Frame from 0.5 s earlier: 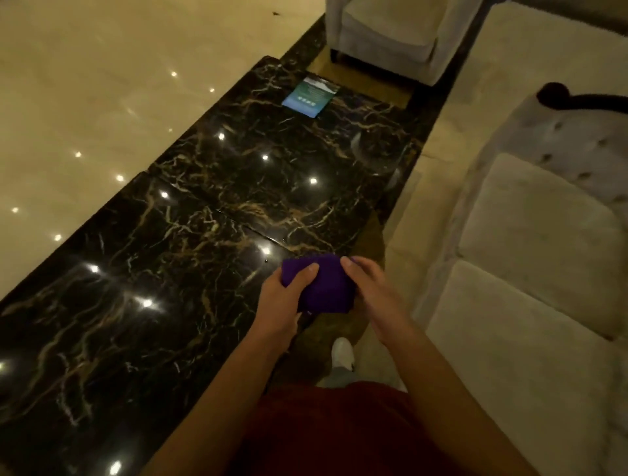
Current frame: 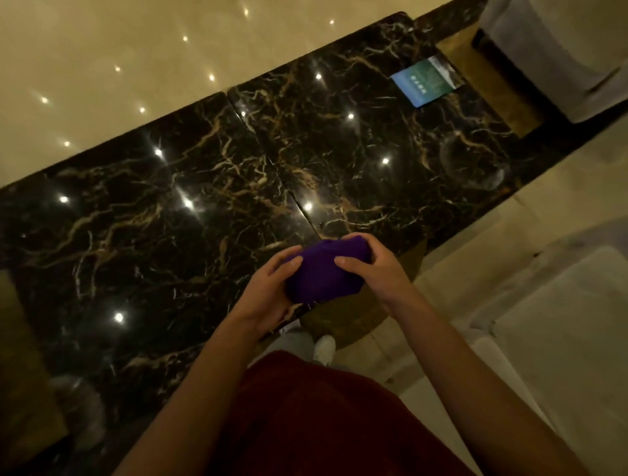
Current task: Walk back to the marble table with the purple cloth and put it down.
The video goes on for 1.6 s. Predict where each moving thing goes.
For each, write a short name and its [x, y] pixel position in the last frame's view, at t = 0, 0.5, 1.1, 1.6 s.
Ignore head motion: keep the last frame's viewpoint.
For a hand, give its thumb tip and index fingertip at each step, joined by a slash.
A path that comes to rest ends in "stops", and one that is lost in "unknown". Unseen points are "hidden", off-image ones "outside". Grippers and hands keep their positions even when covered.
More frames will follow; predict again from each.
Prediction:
folded purple cloth: [325, 270] [329, 238] [323, 254] [324, 258]
left hand: [301, 260]/[303, 251] [316, 229]/[315, 230] [314, 255]/[309, 252] [314, 256]/[305, 258]
right hand: [334, 260]/[341, 239] [332, 229]/[333, 219] [326, 250]/[327, 241] [326, 252]/[331, 241]

